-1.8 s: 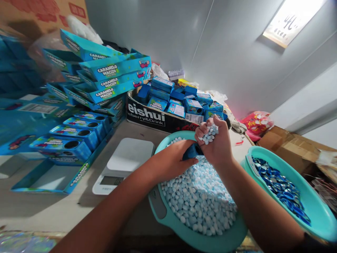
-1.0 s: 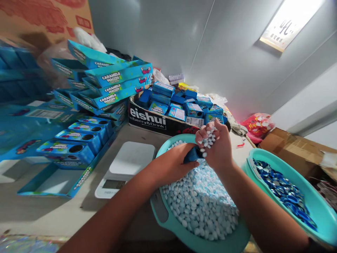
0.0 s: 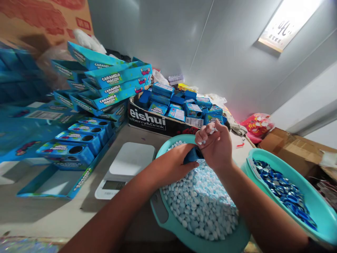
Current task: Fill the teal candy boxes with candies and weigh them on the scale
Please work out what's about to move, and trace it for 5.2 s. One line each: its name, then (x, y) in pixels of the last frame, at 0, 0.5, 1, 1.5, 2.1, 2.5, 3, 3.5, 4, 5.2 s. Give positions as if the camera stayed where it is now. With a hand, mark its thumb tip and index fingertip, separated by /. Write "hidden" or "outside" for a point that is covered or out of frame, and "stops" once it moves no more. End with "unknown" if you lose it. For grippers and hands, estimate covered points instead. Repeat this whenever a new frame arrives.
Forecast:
teal candy box: (192, 155) (192, 154) (192, 155) (190, 152) (189, 152) (190, 147) (186, 145) (185, 144) (186, 144) (135, 127)
left hand: (198, 164)/(200, 151) (198, 163)/(201, 149) (199, 163)/(201, 150) (197, 159)/(201, 148) (197, 159)/(199, 147) (194, 156)/(192, 143) (188, 155)/(179, 144) (189, 153)/(180, 145) (189, 153)/(180, 146) (138, 127)/(130, 121)
right hand: (215, 119)/(212, 134) (217, 118)/(213, 135) (212, 122)/(207, 138) (218, 120)/(208, 136) (212, 125)/(197, 139) (203, 130)/(201, 128) (194, 137)/(190, 136) (193, 138)/(189, 142) (198, 138)/(192, 141) (171, 171)/(166, 154)

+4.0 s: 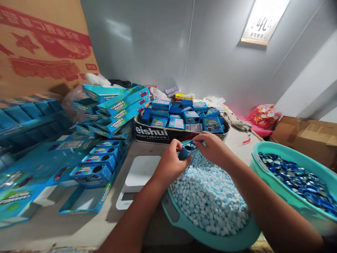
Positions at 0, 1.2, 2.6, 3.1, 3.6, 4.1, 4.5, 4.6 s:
teal candy box: (188, 149) (141, 142) (144, 158) stops
left hand: (191, 157)/(181, 151) (143, 141)/(135, 137) (126, 134)/(126, 138) (123, 135)/(124, 139) (111, 133)/(113, 136) (112, 143)/(113, 137) (118, 168)/(120, 164) (119, 169)/(122, 166)
right hand: (197, 141)/(192, 145) (177, 176)/(171, 161) (185, 161)/(184, 163) (170, 153)/(167, 155) (138, 155)/(133, 158) (165, 153)/(161, 157) (193, 170)/(191, 173) (192, 172)/(190, 172)

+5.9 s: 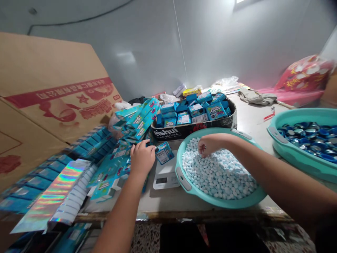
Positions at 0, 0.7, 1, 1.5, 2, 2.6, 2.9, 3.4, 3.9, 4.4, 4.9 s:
left hand: (154, 148)/(155, 148) (197, 170)/(202, 171) (197, 167)/(201, 170) (166, 151)/(169, 150) (156, 147)/(158, 145) (136, 155)/(138, 152) (146, 156)/(149, 153) (149, 155)/(147, 152) (193, 168)/(191, 170) (190, 172)/(194, 172) (196, 172)/(196, 174)

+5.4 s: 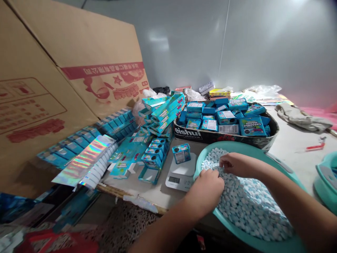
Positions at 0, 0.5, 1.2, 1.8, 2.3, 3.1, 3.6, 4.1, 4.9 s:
teal candy box: (182, 153) (182, 153) (181, 153) (185, 148) (165, 149) (179, 156) stops
left hand: (216, 187)/(217, 189) (211, 171)/(218, 170) (176, 148)/(178, 144) (194, 149)/(185, 147) (172, 146)/(169, 143) (172, 141)/(165, 131) unknown

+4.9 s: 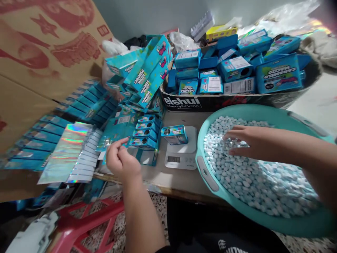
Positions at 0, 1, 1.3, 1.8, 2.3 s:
teal candy box: (175, 135) (154, 161) (141, 185) (152, 194) (150, 191)
left hand: (123, 147)/(127, 139) (162, 153)/(157, 148) (147, 174)/(143, 170) (158, 192)/(148, 184) (140, 194)/(154, 178)

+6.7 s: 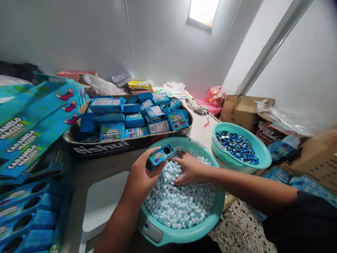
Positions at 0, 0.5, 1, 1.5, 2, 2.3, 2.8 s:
teal candy box: (160, 157) (164, 157) (161, 156) (163, 158) (165, 163) (166, 165) (167, 165)
handful of white and blue candies: hidden (171, 170) (171, 162) (179, 168) (181, 143) (182, 148) (180, 147)
left hand: (165, 161)/(160, 149) (162, 163)/(162, 150) (162, 162)/(158, 150) (160, 166)/(161, 154) (160, 174)/(165, 156) (162, 174)/(168, 156) (162, 175)/(169, 157)
right hand: (175, 186)/(168, 159) (169, 185)/(161, 171) (168, 179)/(165, 166) (173, 155)/(176, 161) (180, 126)/(183, 135) (183, 129)/(186, 139) (182, 132)/(183, 140)

